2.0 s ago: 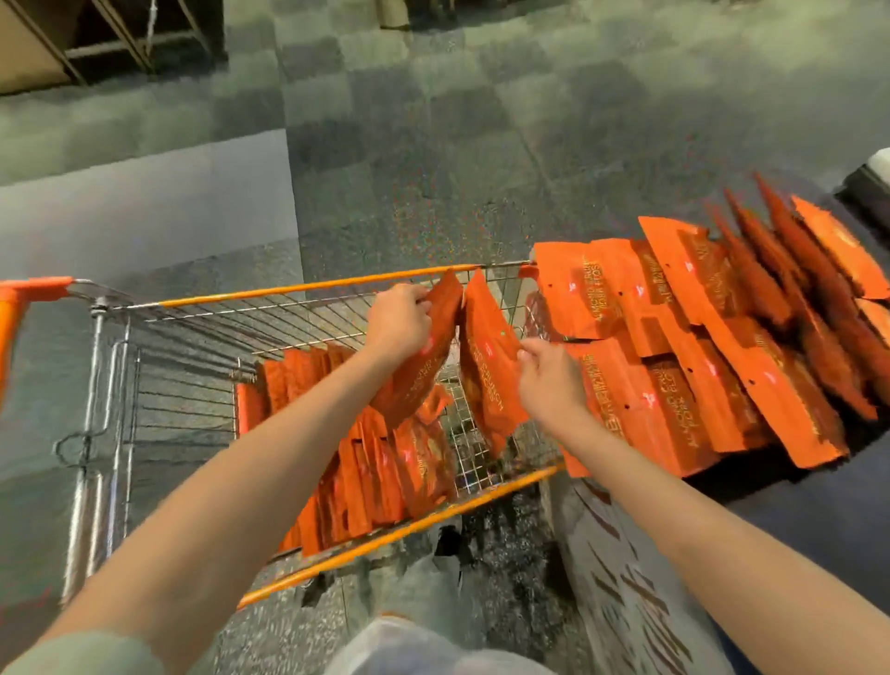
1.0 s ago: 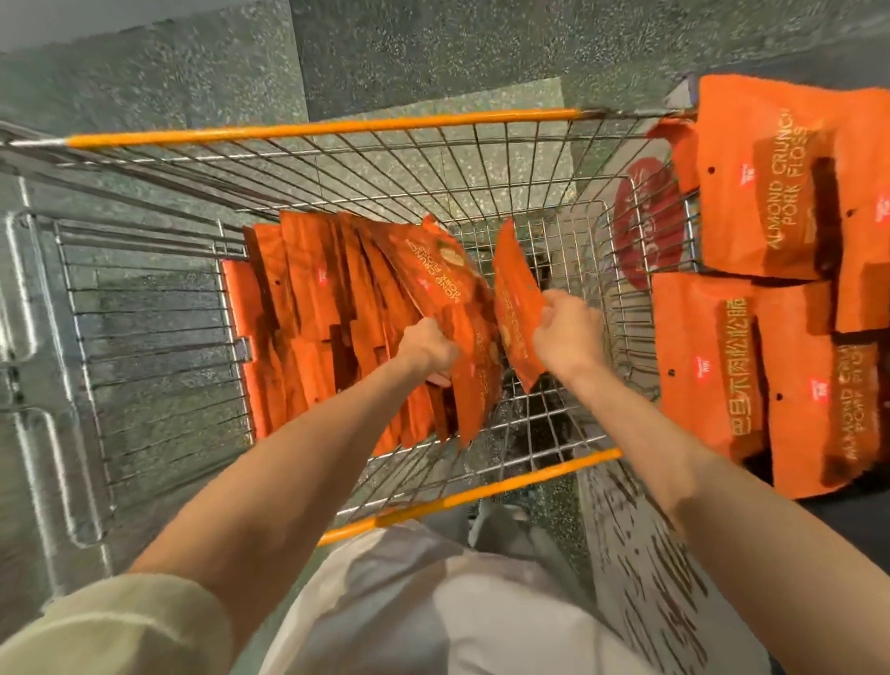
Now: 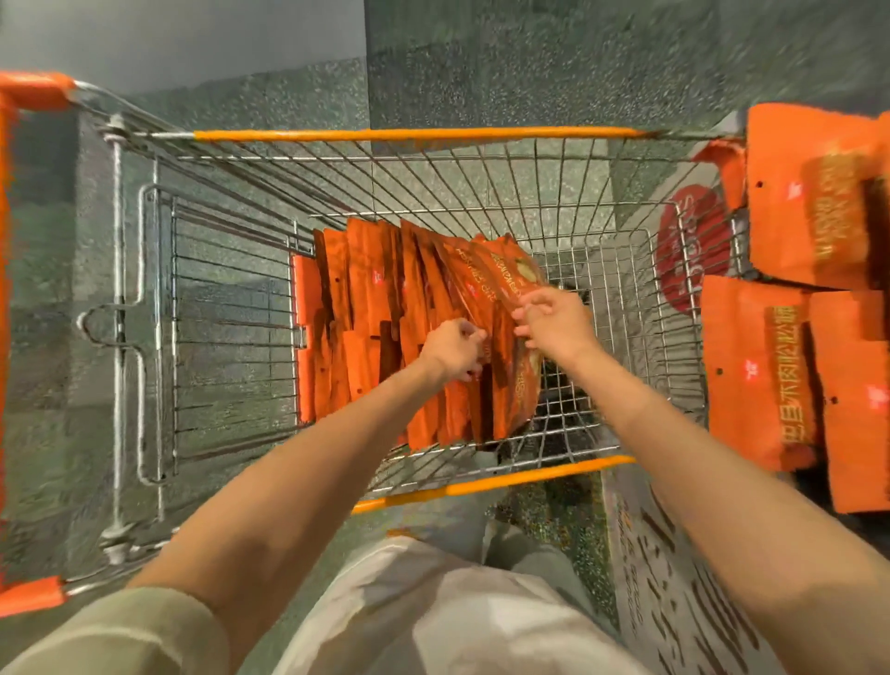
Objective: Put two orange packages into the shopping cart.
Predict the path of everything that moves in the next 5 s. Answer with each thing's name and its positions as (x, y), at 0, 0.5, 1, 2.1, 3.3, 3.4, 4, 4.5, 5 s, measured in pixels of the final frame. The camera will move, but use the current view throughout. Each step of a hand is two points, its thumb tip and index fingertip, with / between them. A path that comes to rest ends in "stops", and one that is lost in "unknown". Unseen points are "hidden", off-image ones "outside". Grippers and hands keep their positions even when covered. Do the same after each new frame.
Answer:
left hand: (481, 332)/(482, 338) (511, 370)/(525, 361) (752, 563)/(783, 522) outside outside outside unknown
right hand: (528, 310)/(516, 303) (619, 440)/(615, 418) outside outside outside outside unknown

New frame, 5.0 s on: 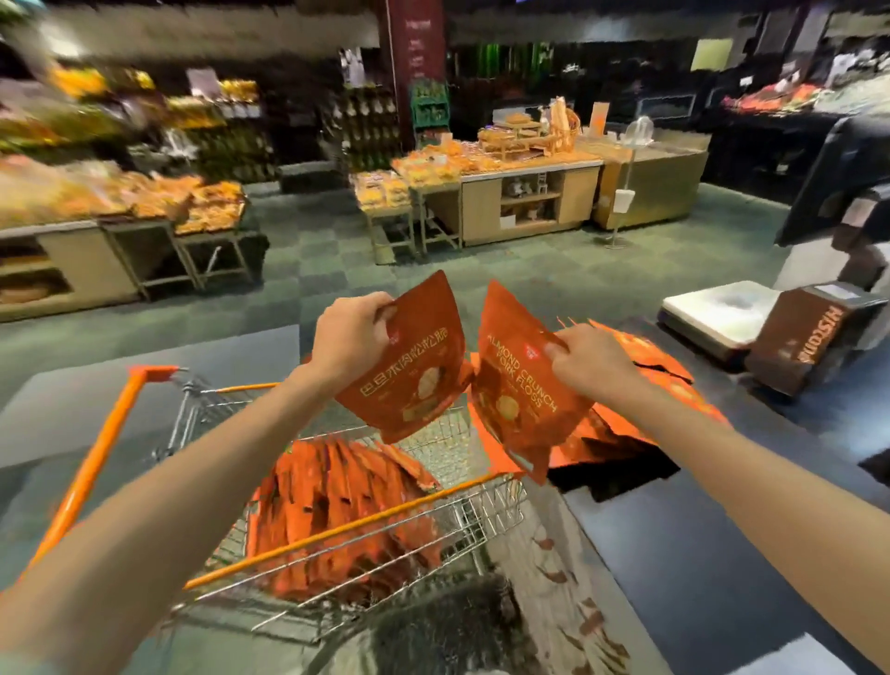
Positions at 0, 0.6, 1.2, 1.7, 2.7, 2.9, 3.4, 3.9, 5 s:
orange snack pouch: (410, 359) (328, 374) (401, 376) (414, 440) (411, 491) (414, 494) (423, 495) (423, 495) hidden
orange snack pouch: (521, 383) (434, 381) (459, 383) (457, 413) (413, 461) (422, 464) stops
left hand: (390, 307)/(395, 304) (304, 328)/(309, 332) (393, 351)/(395, 355) (403, 432)/(401, 438) (395, 483)/(399, 488) (396, 485)/(399, 490) (391, 452)/(397, 456) (421, 429)/(430, 425) (618, 334)/(629, 329)
right hand: (549, 346)/(554, 362) (449, 342)/(459, 360) (464, 347)/(469, 357) (460, 380)/(459, 381) (412, 436)/(414, 448) (402, 438)/(405, 441) (430, 422)/(425, 421) (489, 429)/(484, 418) (682, 364)/(678, 360)

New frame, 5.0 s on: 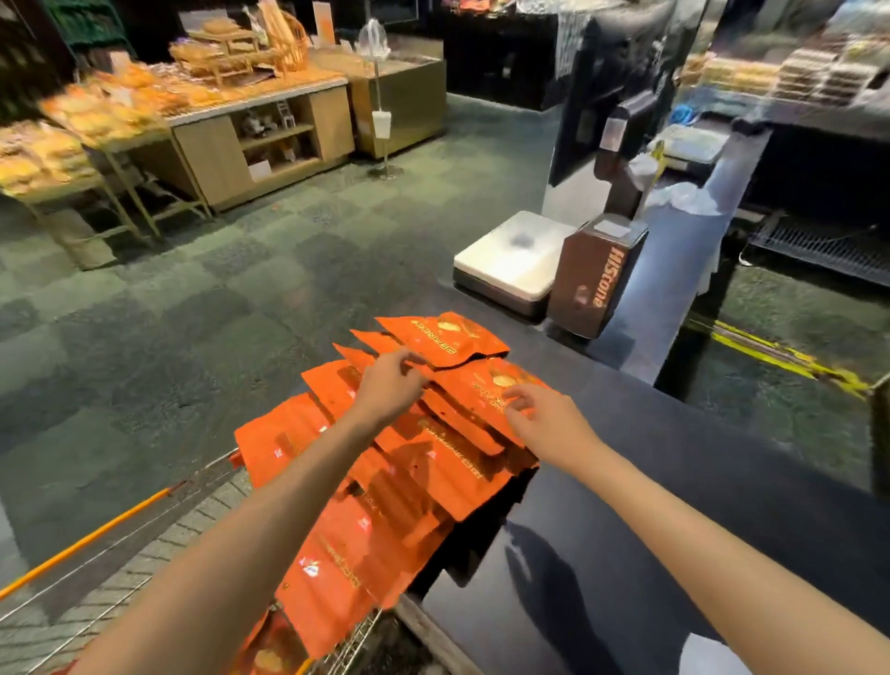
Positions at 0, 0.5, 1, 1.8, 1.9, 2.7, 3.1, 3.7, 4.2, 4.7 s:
orange snack pouch: (445, 337) (445, 337) (444, 336) (447, 322) (444, 316) (304, 546) outside (27, 624) (183, 534) (224, 647)
orange snack pouch: (494, 390) (494, 390) (504, 387) (511, 365) (521, 379) (500, 602) outside (190, 600) (233, 554) (228, 577)
left hand: (419, 375)/(430, 364) (407, 339)/(414, 322) (409, 341)/(422, 341) (409, 314)/(420, 306) (401, 317)/(412, 296) (159, 563)/(190, 513) outside outside (137, 550)/(142, 548) (171, 674)/(178, 674)
right hand: (509, 407)/(501, 393) (474, 407)/(475, 371) (464, 412)/(477, 399) (525, 375)/(531, 379) (535, 372)/(537, 382) (535, 547)/(526, 567) (327, 635)/(330, 633) (178, 546)/(177, 575) (227, 504)/(233, 508) (224, 549)/(227, 551)

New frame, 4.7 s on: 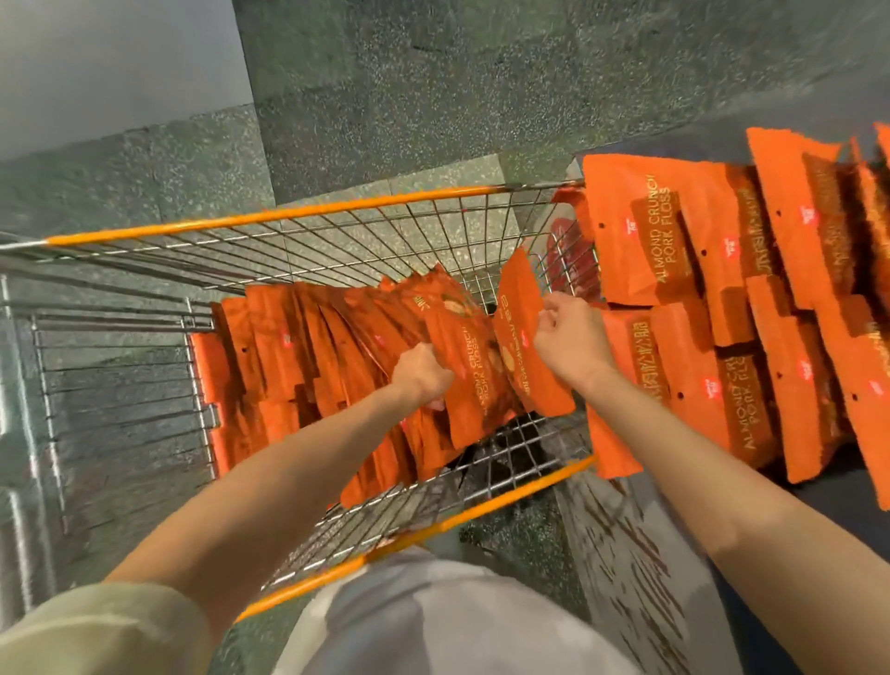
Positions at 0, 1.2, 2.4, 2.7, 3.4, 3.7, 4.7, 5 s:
orange snack pouch: (470, 369) (474, 410) hidden hidden hidden hidden hidden hidden
orange snack pouch: (526, 334) (467, 312) (556, 567) hidden hidden hidden hidden hidden
left hand: (440, 372)/(440, 371) (451, 391)/(450, 392) (711, 573)/(732, 553) (856, 505)/(875, 486) outside outside outside outside
right hand: (549, 313)/(540, 310) (463, 319)/(465, 306) outside outside outside outside outside outside

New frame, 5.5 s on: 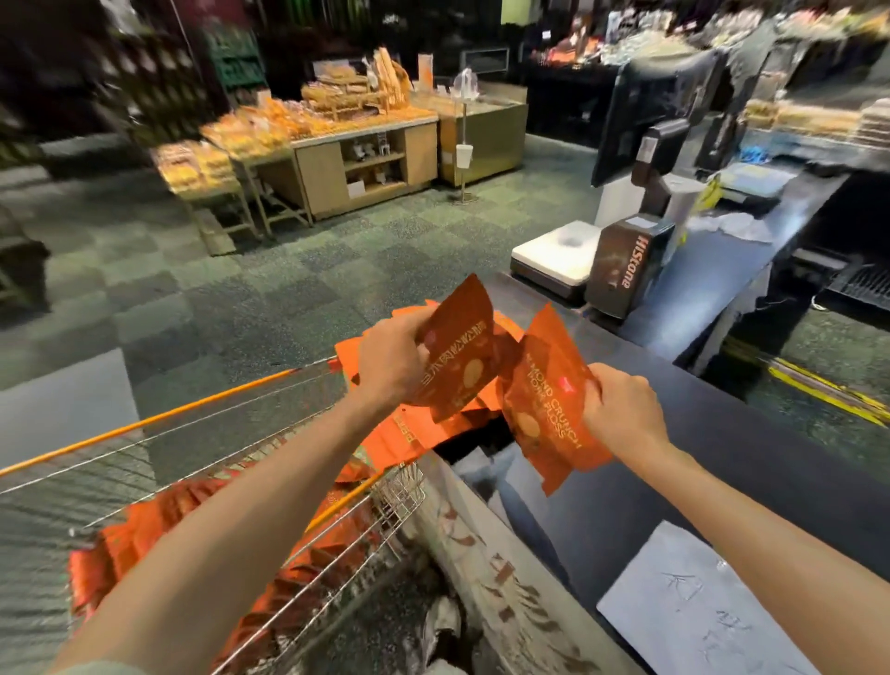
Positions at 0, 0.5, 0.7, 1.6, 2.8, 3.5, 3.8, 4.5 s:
orange snack pouch: (459, 348) (296, 390) (199, 422) (271, 364) (333, 479) (337, 486) (333, 479) hidden
orange snack pouch: (552, 401) (413, 394) (341, 413) (363, 415) (337, 441) (338, 459) (343, 452) (343, 452)
left hand: (426, 339)/(443, 316) (241, 382)/(267, 352) (144, 413)/(172, 381) (252, 358)/(264, 359) (311, 488)/(320, 492) (315, 482)/(319, 496) (297, 475)/(308, 479) (302, 429)/(313, 415)
right hand: (594, 381)/(590, 394) (440, 379)/(443, 394) (356, 387)/(356, 393) (336, 365)/(333, 372) (320, 417)/(322, 419) (317, 434)/(308, 440) (313, 435)/(305, 440) (376, 409)/(363, 402)

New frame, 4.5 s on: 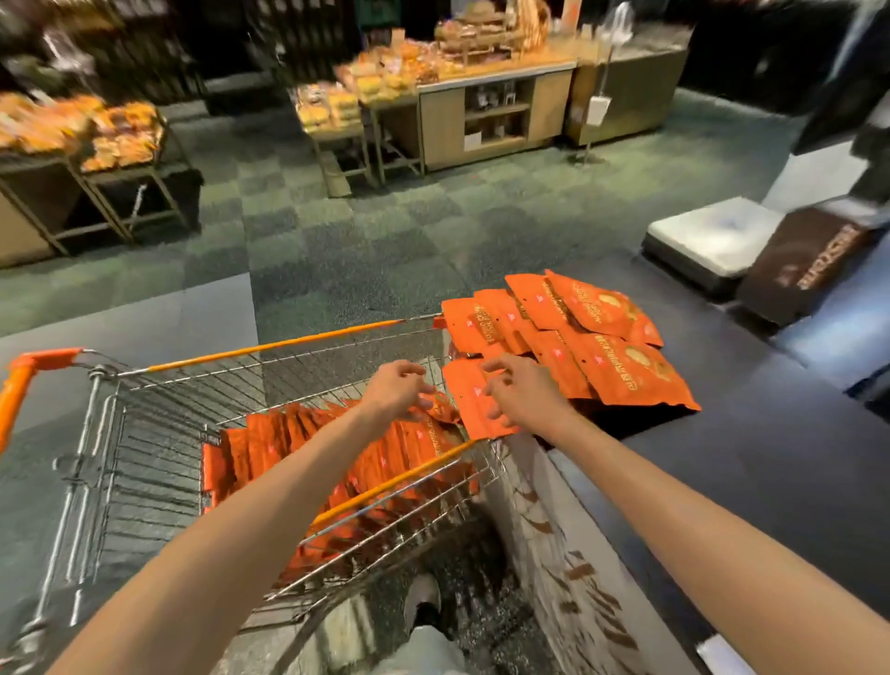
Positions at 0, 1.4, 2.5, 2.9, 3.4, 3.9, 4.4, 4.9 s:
orange snack pouch: (605, 309) (605, 309) (603, 315) (608, 306) (623, 281) (589, 331) (465, 345) (250, 374)
orange snack pouch: (633, 372) (633, 372) (646, 374) (657, 360) (679, 346) (711, 411) (606, 415) (404, 401)
left hand: (416, 384)/(426, 372) (586, 257)/(597, 254) (570, 297)/(582, 303) (586, 283)/(594, 287) (616, 248)/(623, 243) (581, 295)/(594, 279) (419, 302)/(434, 296) (175, 323)/(191, 324)
right hand: (497, 382)/(483, 371) (660, 287)/(651, 283) (590, 356)/(600, 350) (643, 340)/(637, 344) (717, 310)/(720, 313) (789, 375)/(782, 394) (664, 370)/(656, 386) (411, 354)/(416, 366)

